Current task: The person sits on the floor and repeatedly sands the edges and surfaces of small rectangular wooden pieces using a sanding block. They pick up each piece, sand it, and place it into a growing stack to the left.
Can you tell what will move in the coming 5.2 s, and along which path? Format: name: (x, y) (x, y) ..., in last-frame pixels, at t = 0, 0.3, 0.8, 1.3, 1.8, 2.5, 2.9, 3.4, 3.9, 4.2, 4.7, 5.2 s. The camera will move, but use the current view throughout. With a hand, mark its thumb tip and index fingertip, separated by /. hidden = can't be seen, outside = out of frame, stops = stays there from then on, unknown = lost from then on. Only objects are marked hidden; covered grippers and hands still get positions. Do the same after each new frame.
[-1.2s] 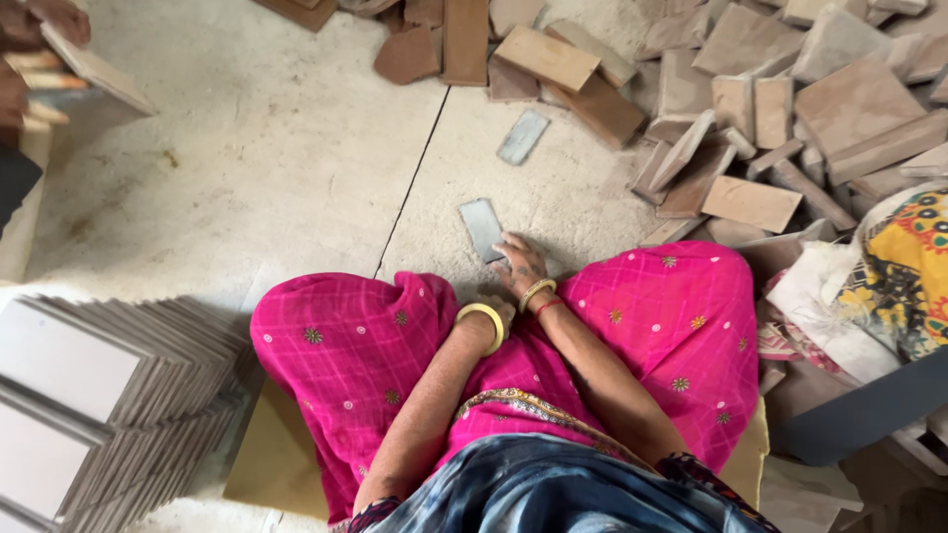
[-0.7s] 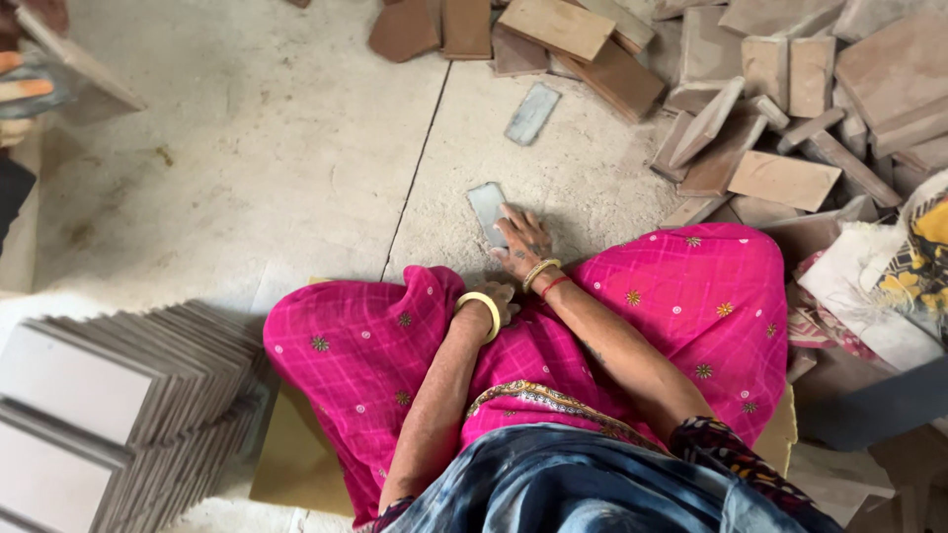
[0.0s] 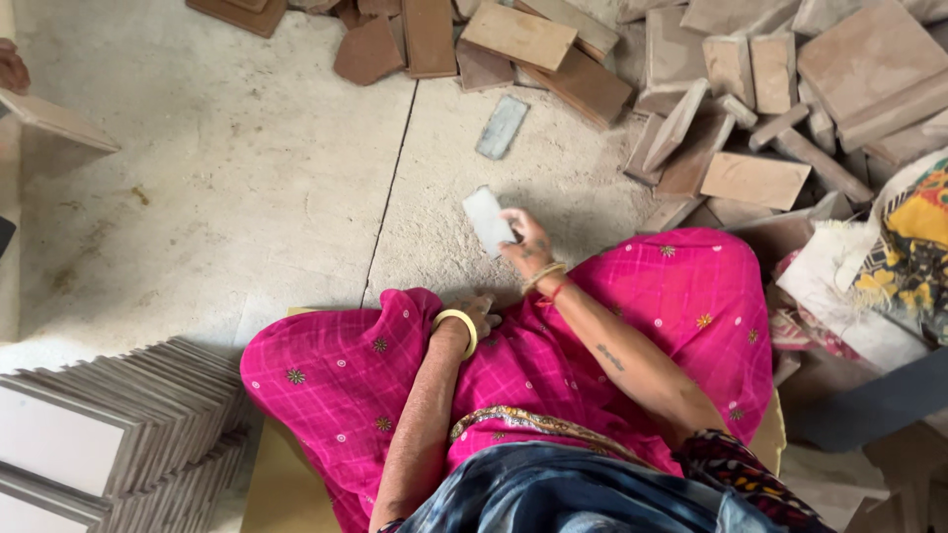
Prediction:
pale grey sanding block: (487, 221) (552, 195) (515, 206) (547, 187) (518, 199) (521, 207) (518, 201) (513, 215) (499, 245) (537, 222) (516, 229) (511, 230)
brown rectangular wooden piece: (430, 34) (430, 34) (430, 34) (430, 34) (430, 34) (429, 19) (438, 112) (452, 198) stops
left hand: (487, 322)/(492, 303) (501, 314)/(497, 293) (489, 267)/(485, 266) (417, 186)/(422, 192) (419, 72)/(400, 77) (428, 45)/(417, 60) (427, 131)/(416, 137) (428, 235)/(425, 228) (495, 243)/(481, 222) (422, 251)/(426, 234) (377, 290)/(374, 275) (434, 297)/(439, 287)
right hand: (494, 240)/(498, 208) (547, 206)/(564, 171) (523, 215)/(536, 173) (546, 199)/(561, 164) (523, 207)/(532, 172) (525, 213)/(535, 186) (517, 209)/(529, 180) (514, 223)/(513, 202) (501, 257)/(497, 245) (532, 223)/(531, 219) (509, 230)/(508, 226) (503, 231)/(501, 225)

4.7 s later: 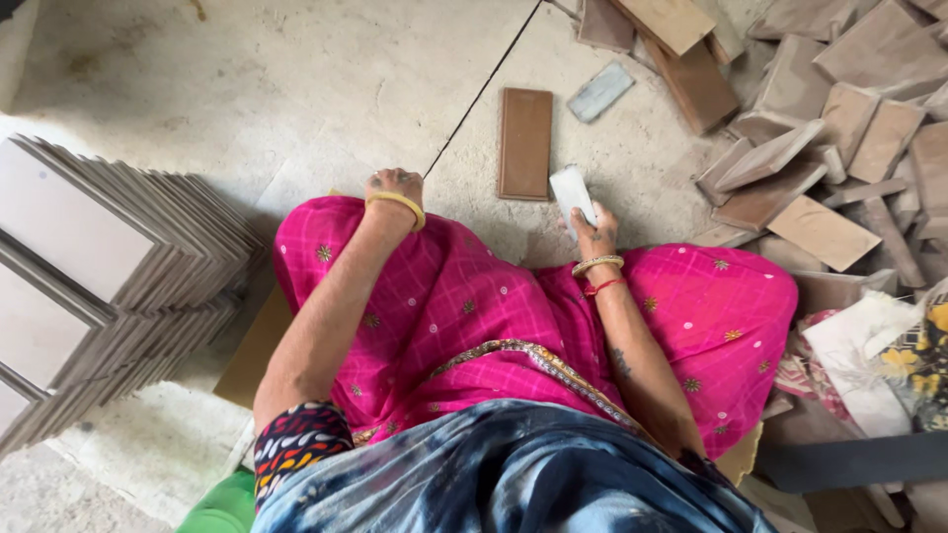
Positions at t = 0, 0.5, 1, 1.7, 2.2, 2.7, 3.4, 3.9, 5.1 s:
pale grey sanding block: (573, 198) (569, 197) (568, 200) (567, 199) (570, 198) (546, 218) (531, 205) (529, 200) (523, 176)
left hand: (411, 207)/(411, 191) (465, 234)/(471, 227) (422, 216)/(422, 204) (425, 240)/(426, 235) (446, 189)/(465, 173) (537, 218)/(538, 178) (500, 202)/(493, 143) (485, 215)/(505, 142) (491, 191)/(493, 154)
right hand: (568, 196)/(566, 192) (562, 195)/(560, 189) (558, 196)/(557, 194) (559, 196)/(564, 185) (562, 196)/(566, 185) (544, 230)/(545, 221) (530, 252)/(531, 216) (529, 234)/(522, 185) (526, 210)/(514, 167)

